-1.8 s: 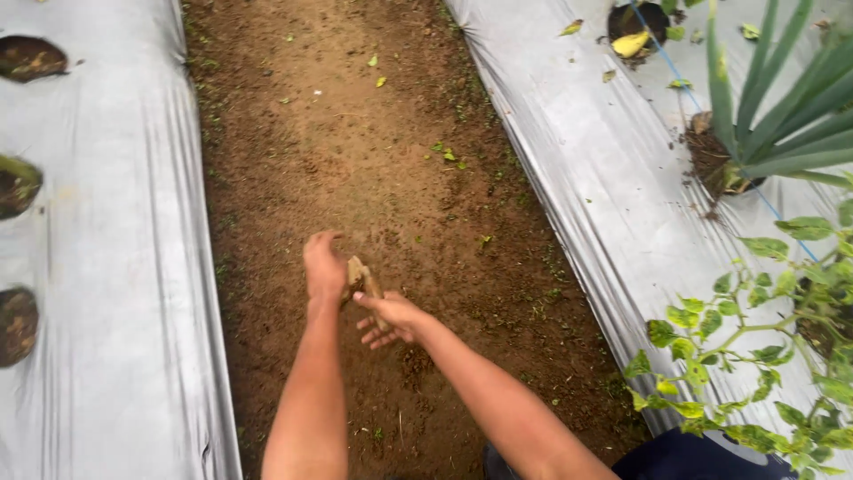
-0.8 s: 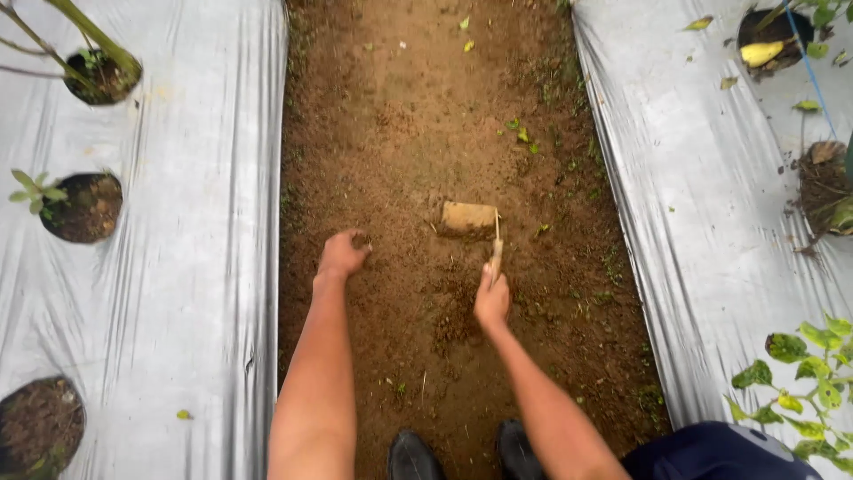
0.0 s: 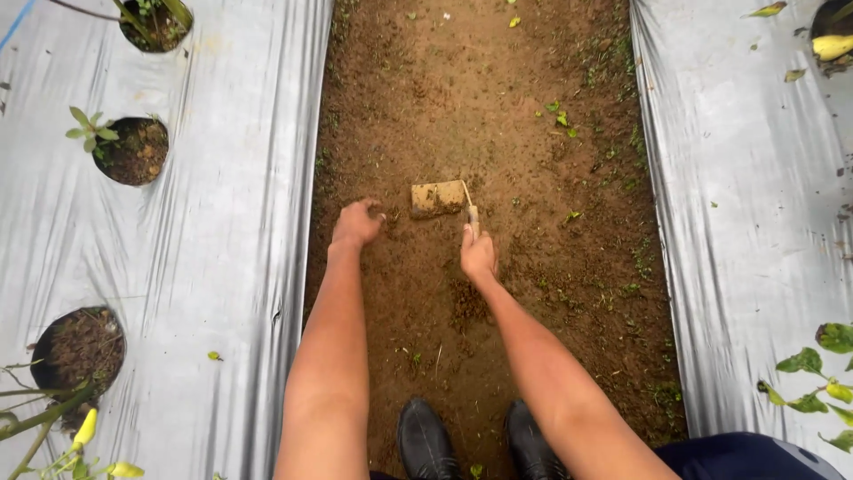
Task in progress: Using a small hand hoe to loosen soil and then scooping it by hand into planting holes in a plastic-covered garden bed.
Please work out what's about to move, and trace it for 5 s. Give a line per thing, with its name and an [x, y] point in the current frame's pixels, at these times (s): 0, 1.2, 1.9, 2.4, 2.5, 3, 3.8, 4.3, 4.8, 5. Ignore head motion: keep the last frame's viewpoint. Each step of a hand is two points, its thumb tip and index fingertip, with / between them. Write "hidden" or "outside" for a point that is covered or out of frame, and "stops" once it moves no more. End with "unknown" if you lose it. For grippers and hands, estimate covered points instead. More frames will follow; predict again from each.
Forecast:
small hand hoe with wooden handle: [445, 200] [436, 298] [401, 317] [415, 219] [405, 207] [469, 289] [516, 279] [592, 238] [571, 291] [644, 277]
left hand: [384, 222]/[381, 211] [350, 204]/[354, 189] [361, 209]/[364, 194] [368, 199]/[372, 183] [366, 202]/[371, 187] [381, 193]/[386, 180] [420, 198]/[425, 188] [429, 211]/[437, 202] [432, 211]/[441, 203] [425, 207]/[428, 201]
right hand: [465, 227]/[473, 240] [490, 316]/[502, 325] [452, 314]/[470, 320] [448, 242]/[453, 259] [420, 235]/[426, 251] [516, 327]/[528, 344] [528, 335]/[527, 353] [583, 283]/[580, 299] [529, 325]/[529, 332] [579, 309]/[577, 316]

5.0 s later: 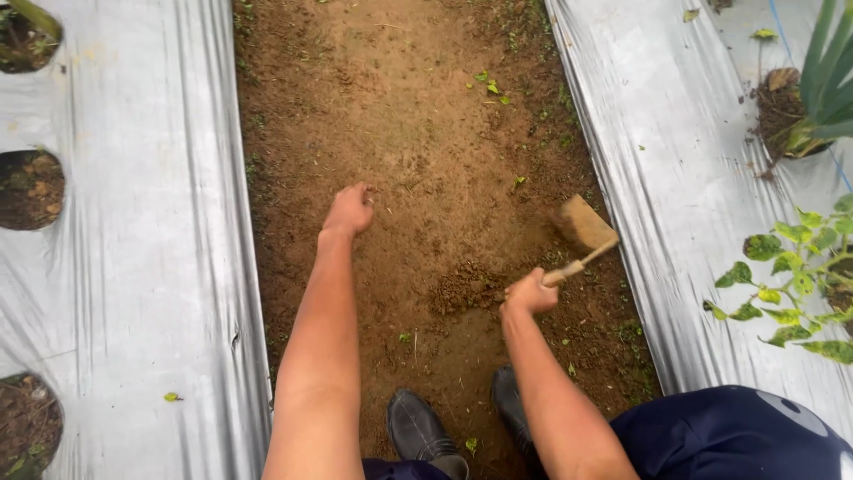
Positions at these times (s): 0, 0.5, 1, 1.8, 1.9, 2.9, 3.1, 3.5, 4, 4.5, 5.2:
small hand hoe with wooden handle: [592, 229] [484, 284] [476, 156] [464, 154] stops
handful of loose brown soil: [467, 288] [467, 288] [467, 288] [467, 288] [439, 294] [437, 226] [416, 158] [263, 109] [92, 134] outside outside
left hand: [369, 199]/[371, 192] [353, 219]/[362, 193] [375, 237]/[374, 226] [427, 272]/[424, 253] [425, 276]/[426, 259] [433, 209]/[417, 199] [410, 145]/[401, 137] [240, 111]/[256, 107] [157, 125]/[151, 117] outside outside
right hand: [538, 272]/[537, 279] [431, 336]/[429, 338] [492, 190]/[496, 197] [462, 282]/[455, 264] [470, 288]/[470, 270] [414, 229]/[406, 227] [381, 178]/[373, 184] [259, 135]/[258, 152] [63, 131]/[59, 145] outside outside

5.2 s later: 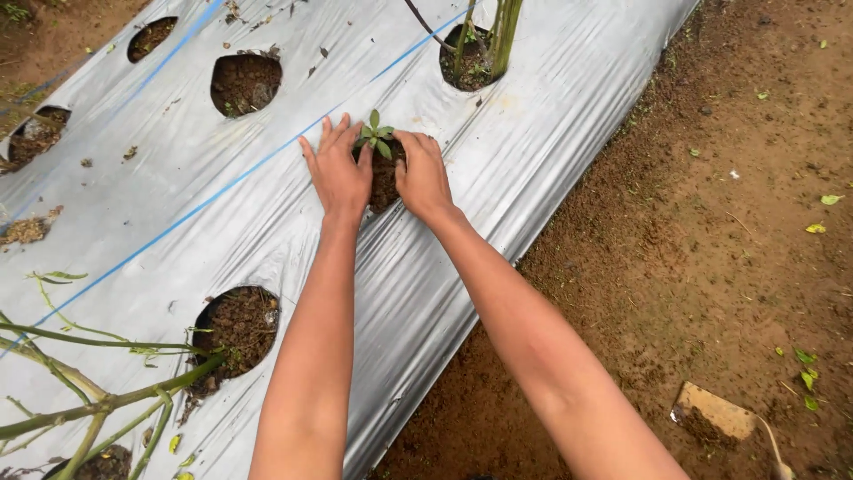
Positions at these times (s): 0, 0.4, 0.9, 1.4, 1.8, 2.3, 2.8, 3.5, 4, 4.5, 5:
small green leafy weed: [376, 136] [376, 136] [396, 145] [435, 124] [483, 130] [618, 241] [766, 328] [776, 346] [771, 330] [698, 323] [753, 363]
left hand: [369, 146]/[361, 124] [364, 171]/[359, 151] [381, 156]/[375, 144] [372, 142]/[368, 138] [428, 166]/[431, 141] [388, 164]/[382, 159] [422, 168]/[416, 165] [397, 147]/[392, 151] [486, 172]/[492, 163] [670, 326]/[666, 312] [579, 277]/[582, 256]
right hand: [402, 161]/[394, 131] [374, 144]/[367, 144] [396, 155]/[399, 158] [422, 130]/[421, 131] [473, 139]/[472, 138] [609, 256]/[602, 254] [748, 334]/[748, 334] [762, 354]/[762, 356] [751, 335]/[752, 327] [689, 337]/[684, 327] [747, 381]/[757, 353]

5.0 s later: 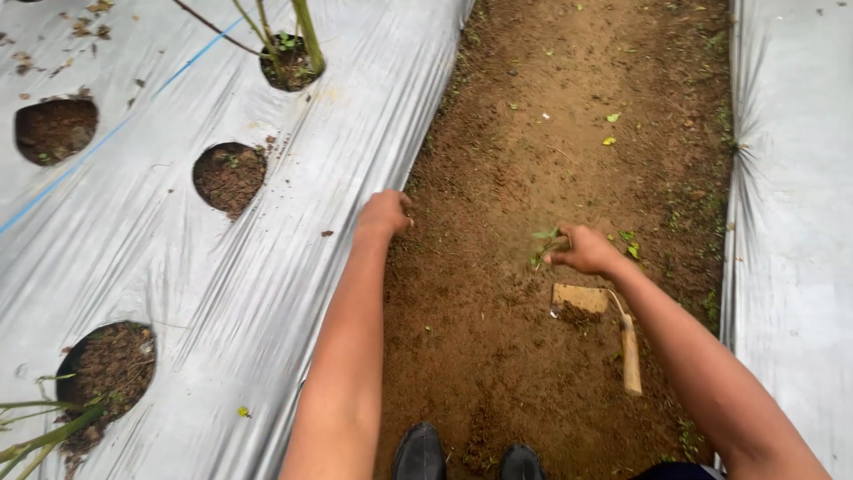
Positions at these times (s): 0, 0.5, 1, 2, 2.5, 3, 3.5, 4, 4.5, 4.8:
small hand hoe with wooden handle: [588, 300] [588, 300] [588, 300] [588, 300] [591, 300] [498, 148] [477, 133] [436, 166] [450, 159] [439, 195]
small green leafy weed: [545, 245] [531, 268] hidden hidden hidden hidden hidden hidden hidden hidden
left hand: [417, 225]/[416, 208] [492, 278]/[488, 267] [465, 300]/[462, 291] [327, 464]/[333, 446] [507, 219]/[510, 218] [542, 159]/[544, 153] [481, 104]/[486, 92] [408, 104]/[410, 96] [442, 137]/[445, 130] [440, 149]/[440, 143]
right hand: [541, 259]/[547, 238] [557, 289]/[563, 263] [536, 310]/[534, 308] [612, 302]/[642, 331] [626, 308]/[628, 321] [529, 161]/[518, 175] [491, 152]/[477, 164] [459, 191]/[452, 207] [471, 184]/[460, 198] [456, 217]/[450, 236]

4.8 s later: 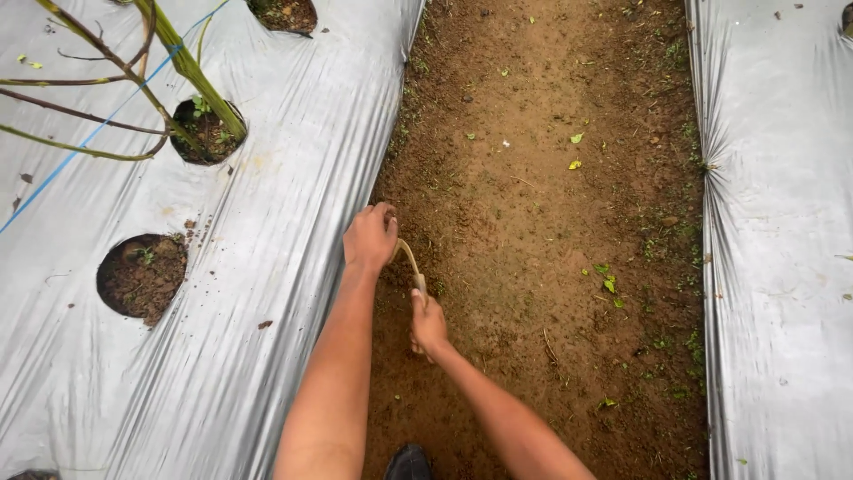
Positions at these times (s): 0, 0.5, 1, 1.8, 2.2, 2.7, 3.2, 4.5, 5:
small hand hoe with wooden handle: [403, 249] [402, 245] [400, 298] [387, 297] [447, 192] [430, 251] [469, 153] [477, 179] [456, 237]
left hand: [391, 219]/[390, 210] [380, 217]/[383, 207] [384, 218]/[391, 207] [384, 209]/[389, 196] [377, 211]/[384, 199] [395, 228]/[401, 219] [401, 231]/[409, 219] [406, 239]/[412, 233] [418, 238]/[422, 228]
right hand: [417, 289]/[413, 308] [430, 289]/[423, 308] [457, 316]/[465, 322] [446, 313]/[457, 321] [462, 228]/[459, 238] [455, 292]/[459, 302] [471, 165]/[469, 174] [482, 212]/[483, 222] [473, 275]/[471, 286]

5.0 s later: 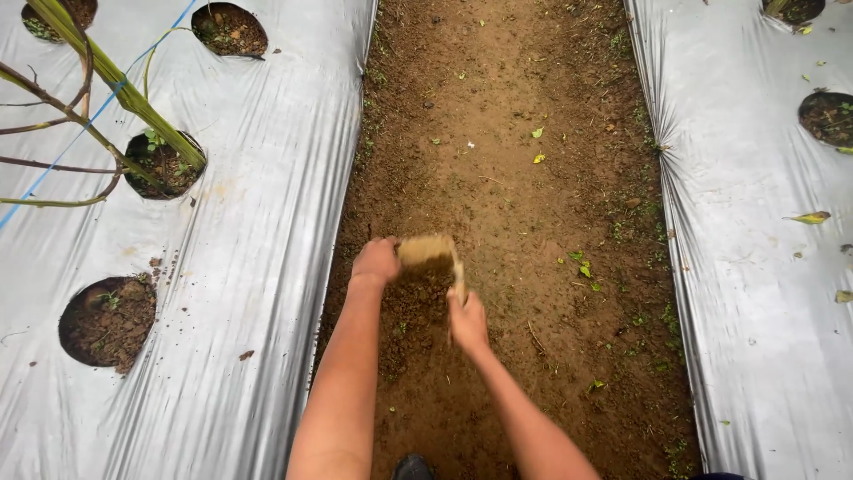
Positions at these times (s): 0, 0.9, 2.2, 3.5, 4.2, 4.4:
small hand hoe with wooden handle: [433, 252] [491, 233] [437, 207] [399, 244] [377, 159] [371, 196]
left hand: [395, 257]/[398, 247] [396, 260]/[399, 247] [380, 280]/[381, 276] [371, 279]/[373, 288] [370, 269]/[372, 271] [372, 275]/[373, 281]
right hand: [454, 289]/[454, 300] [506, 279]/[496, 294] [446, 231]/[448, 241] [416, 293]/[418, 299] [401, 187]/[390, 199] [399, 232]/[394, 245]

